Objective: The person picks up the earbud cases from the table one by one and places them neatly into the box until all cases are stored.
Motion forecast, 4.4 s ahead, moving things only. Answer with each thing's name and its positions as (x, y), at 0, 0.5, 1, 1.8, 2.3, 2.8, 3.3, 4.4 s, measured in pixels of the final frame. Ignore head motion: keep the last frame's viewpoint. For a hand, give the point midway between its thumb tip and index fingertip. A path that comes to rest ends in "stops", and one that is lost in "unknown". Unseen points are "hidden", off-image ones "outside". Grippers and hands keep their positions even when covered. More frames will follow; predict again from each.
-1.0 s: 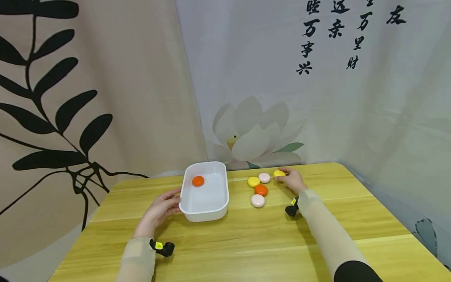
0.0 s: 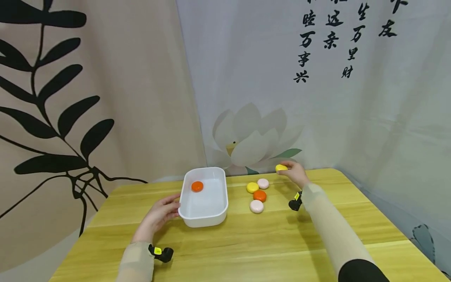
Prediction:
yellow round earbud case: (281, 168) (281, 166) (280, 166) (279, 165) (280, 164) (279, 162) (278, 160) (270, 156)
right hand: (274, 166) (274, 165) (273, 165) (272, 164) (273, 163) (272, 161) (271, 159) (263, 156)

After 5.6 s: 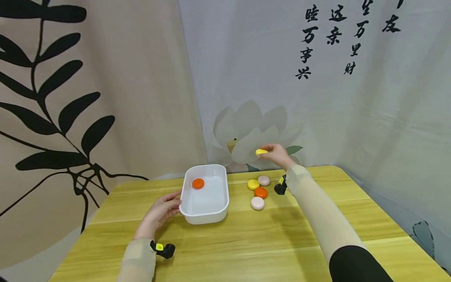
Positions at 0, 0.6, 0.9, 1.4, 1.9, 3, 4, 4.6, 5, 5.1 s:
yellow round earbud case: (261, 152) (255, 151) (251, 152) (242, 152) (235, 154) (222, 152) (210, 157) (208, 160) stops
right hand: (255, 152) (248, 151) (245, 152) (236, 152) (228, 154) (216, 152) (204, 157) (202, 161) stops

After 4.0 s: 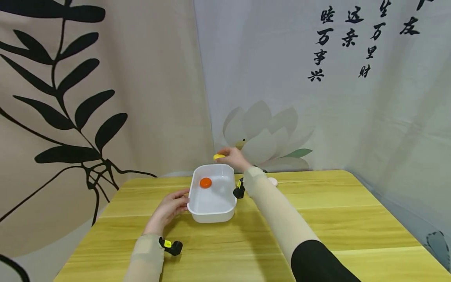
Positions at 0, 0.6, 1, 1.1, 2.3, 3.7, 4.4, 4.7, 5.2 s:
yellow round earbud case: (219, 157) (217, 160) (216, 162) (216, 163) (215, 172) (219, 181) stops
right hand: (213, 157) (211, 160) (210, 163) (209, 163) (209, 172) (240, 168) (262, 193) stops

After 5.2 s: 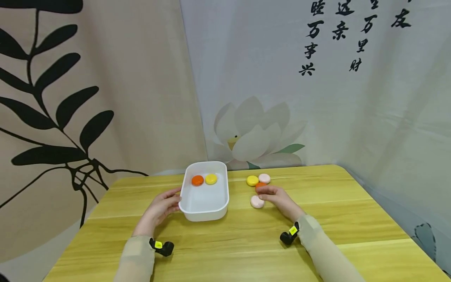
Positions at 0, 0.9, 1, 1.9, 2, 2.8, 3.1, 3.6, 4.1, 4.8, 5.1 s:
pale pink round earbud case: (257, 201) (257, 202) (257, 202) (258, 203) (258, 203) (257, 200) (258, 197) (257, 194) (255, 189) (252, 184) (251, 182)
right hand: (253, 193) (250, 203) (250, 202) (250, 202) (250, 202) (251, 199) (251, 197) (250, 193) (248, 190) (246, 183) (245, 182)

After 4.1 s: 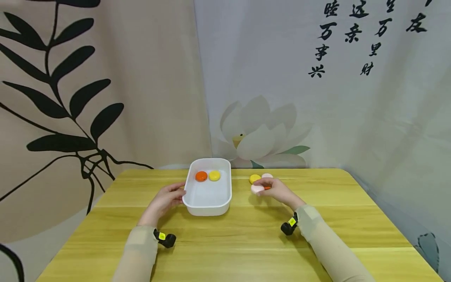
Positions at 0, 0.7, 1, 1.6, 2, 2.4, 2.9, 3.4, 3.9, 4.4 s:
pale pink round earbud case: (258, 189) (255, 183) (255, 181) (255, 179) (254, 178) (254, 177) (251, 174) (250, 172) (246, 170) (240, 168)
right hand: (251, 189) (249, 182) (249, 181) (248, 179) (248, 178) (247, 176) (244, 175) (243, 172) (238, 171) (233, 168)

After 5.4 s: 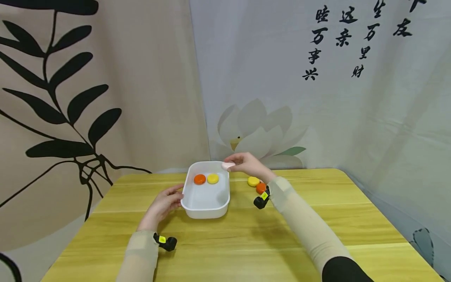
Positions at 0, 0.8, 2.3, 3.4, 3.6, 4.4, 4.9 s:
pale pink round earbud case: (228, 165) (220, 160) (204, 163) (201, 168) (201, 169) (198, 177) (197, 181)
right hand: (221, 166) (213, 162) (198, 163) (194, 169) (193, 170) (192, 177) (192, 181)

